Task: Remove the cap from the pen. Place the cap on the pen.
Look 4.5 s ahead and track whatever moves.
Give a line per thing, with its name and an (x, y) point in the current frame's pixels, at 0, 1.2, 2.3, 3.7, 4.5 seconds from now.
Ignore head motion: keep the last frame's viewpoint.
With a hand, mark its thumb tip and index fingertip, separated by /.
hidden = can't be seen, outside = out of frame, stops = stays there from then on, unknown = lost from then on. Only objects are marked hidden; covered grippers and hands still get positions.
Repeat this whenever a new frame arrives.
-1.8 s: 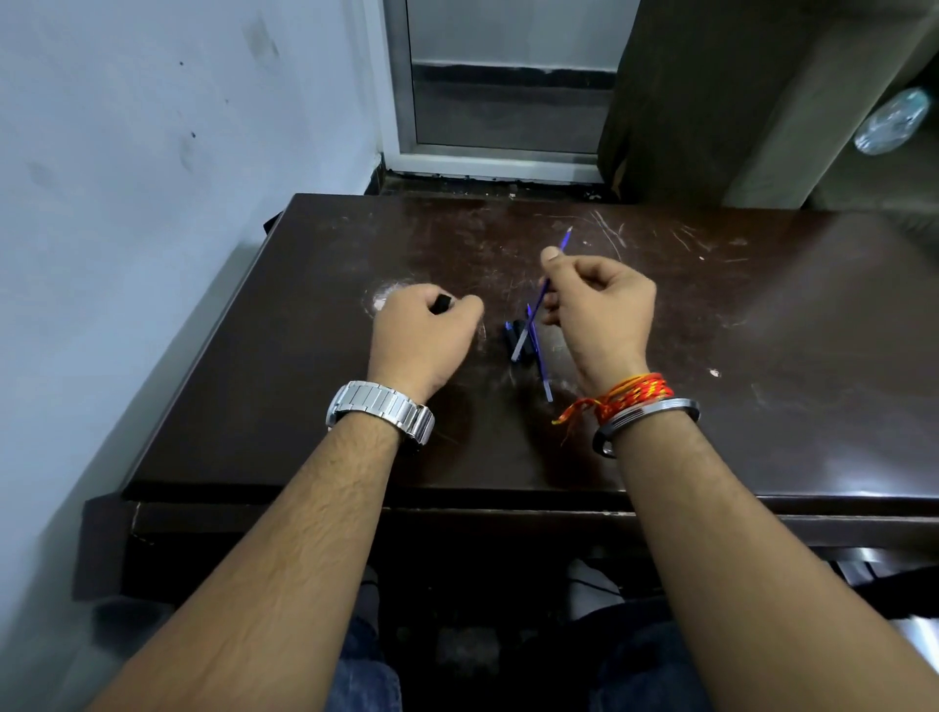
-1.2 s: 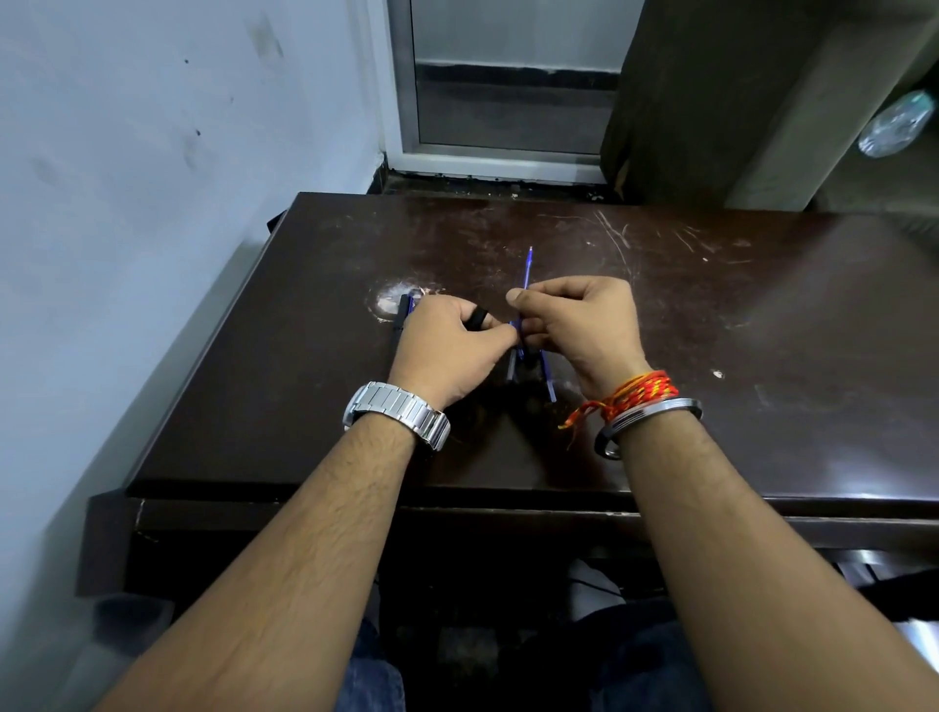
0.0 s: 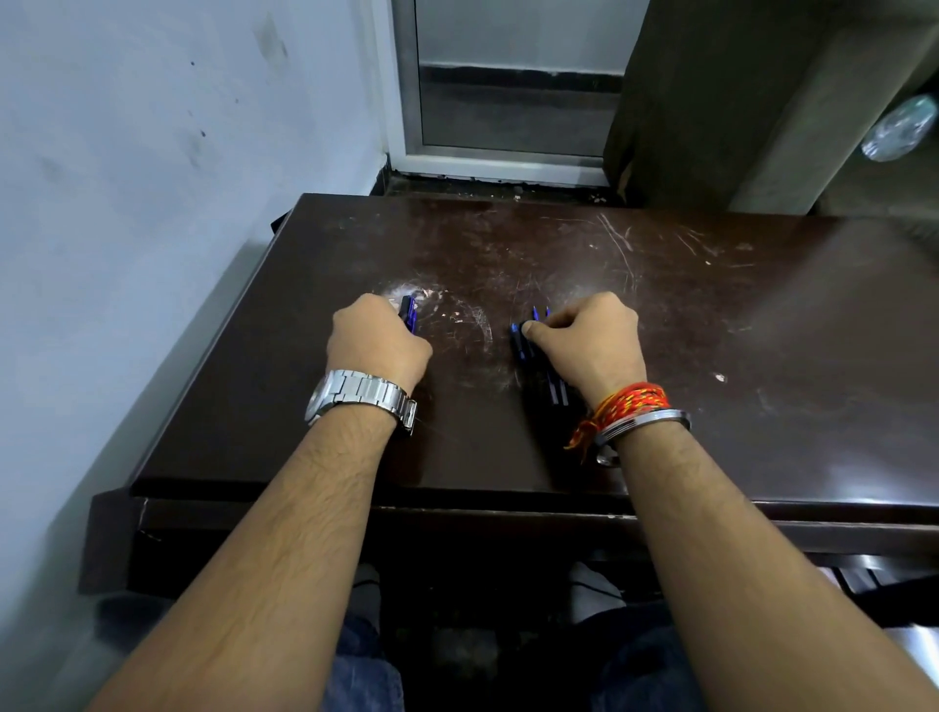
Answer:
black pen barrel: hidden (447, 314) (490, 322) (475, 329) (504, 363)
blue ink refill: (414, 317) (484, 333) (511, 272) (482, 291) (516, 311)
black pen grip with blue tip: (518, 342) (518, 342) (518, 342) (509, 311) (541, 253)
left hand: (406, 342)/(397, 343) (481, 320)/(472, 345) (500, 339)/(522, 332) (498, 320)/(496, 310) (512, 359)/(528, 345)
right hand: (533, 316)/(544, 333) (480, 308)/(486, 327) (508, 261)/(505, 277) (502, 316)/(507, 316) (542, 255)/(540, 246)

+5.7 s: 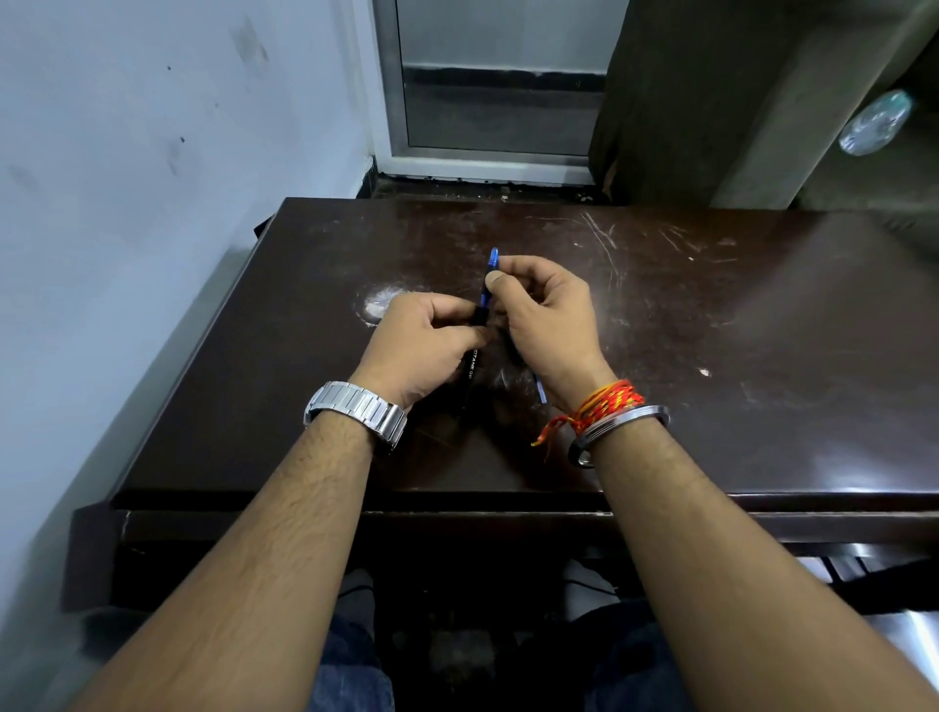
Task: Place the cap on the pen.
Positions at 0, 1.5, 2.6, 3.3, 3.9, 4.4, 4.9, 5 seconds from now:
black pen barrel: (474, 352) (473, 355) (477, 348) (478, 350) (479, 352) (482, 353) (453, 343) (455, 348)
black pen grip with blue tip: (490, 273) (483, 276) (490, 272) (484, 270) (489, 268) (490, 274) (451, 270) (452, 276)
left hand: (493, 336)/(508, 313) (504, 334)/(474, 309) (488, 331)/(493, 314) (502, 331)/(486, 323) (500, 321)/(486, 311) (494, 330)/(498, 319) (472, 313)/(465, 304) (474, 315)/(465, 309)
right hand: (491, 275)/(488, 268) (484, 286)/(480, 281) (489, 284)/(483, 274) (477, 282)/(478, 278) (478, 280)/(486, 277) (478, 284)/(478, 275) (509, 307)/(510, 312) (510, 319)/(512, 319)

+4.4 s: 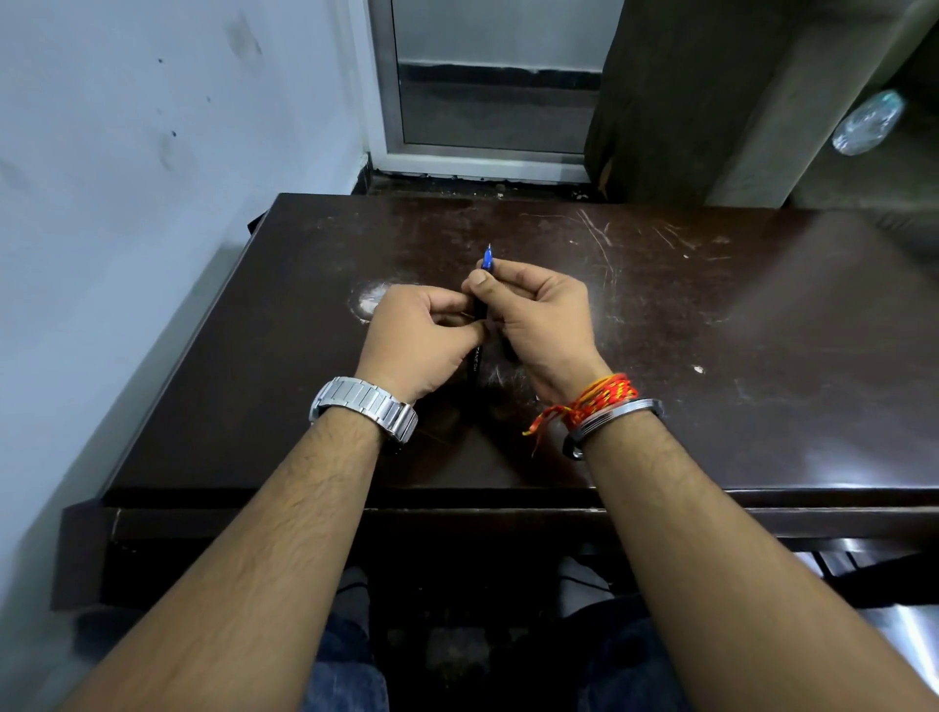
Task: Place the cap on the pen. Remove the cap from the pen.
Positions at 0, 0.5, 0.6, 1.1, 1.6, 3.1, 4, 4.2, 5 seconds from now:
black pen barrel: (477, 349) (448, 340) (450, 345) (461, 356) (481, 376) (472, 366) (403, 334) (398, 340) (381, 363)
black pen grip with blue tip: (486, 270) (446, 266) (448, 272) (466, 284) (499, 305) hidden hidden hidden hidden
black pen cap with blue clip: hidden (511, 340) (510, 338) (490, 322) (521, 252) (488, 281) (409, 309) (395, 309) (381, 314)
left hand: (489, 327)/(493, 315) (467, 310)/(460, 301) (469, 312)/(460, 305) (479, 330)/(470, 317) (493, 360)/(502, 351) (488, 332)/(500, 330) (403, 337)/(394, 337) (397, 338)/(387, 332) (339, 333)/(345, 344)
right hand: (473, 281)/(473, 271) (504, 304)/(505, 309) (505, 316)/(507, 316) (489, 328)/(496, 330) (527, 256)/(517, 251) (489, 273)/(480, 244) (478, 294)/(485, 286) (474, 298)/(481, 290) (470, 299)/(476, 295)

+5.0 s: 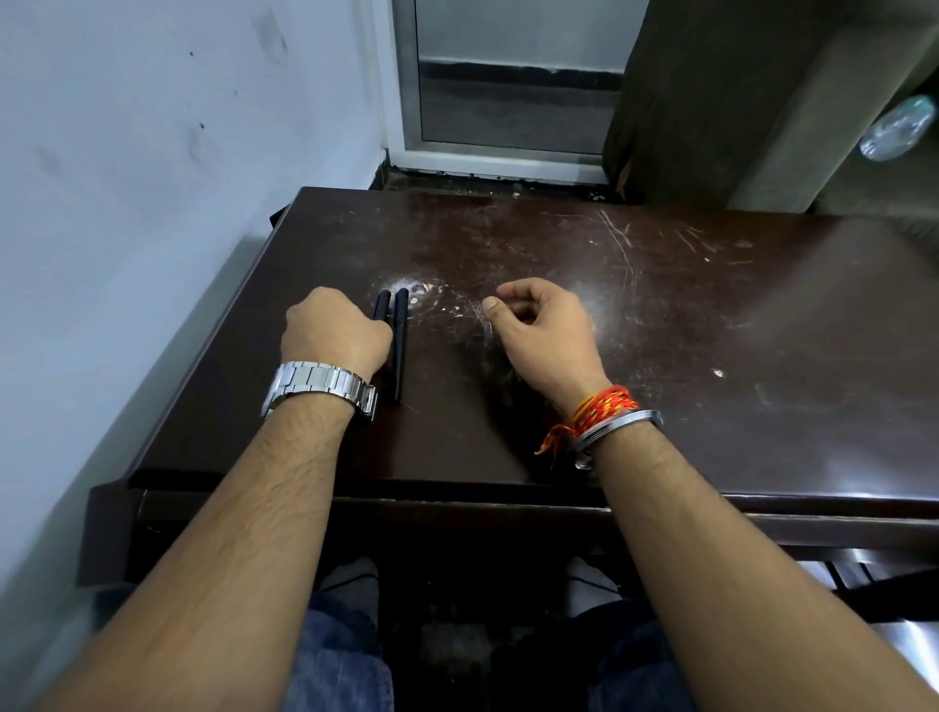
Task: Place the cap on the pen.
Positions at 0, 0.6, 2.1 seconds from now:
black pen barrel: (399, 357) (399, 357) (419, 352)
blue ink refill: (555, 354) (555, 354) (523, 347)
blue ink refill: (547, 358) (547, 358) (517, 347)
black pen cap with blue clip: (402, 308) (402, 308) (424, 307)
capped black pen: (379, 338) (379, 338) (409, 341)
left hand: (360, 325)/(365, 336) (371, 323)/(380, 333) (435, 330)/(408, 329)
right hand: (491, 295)/(496, 292) (530, 335)/(568, 352) (506, 321)/(528, 339)

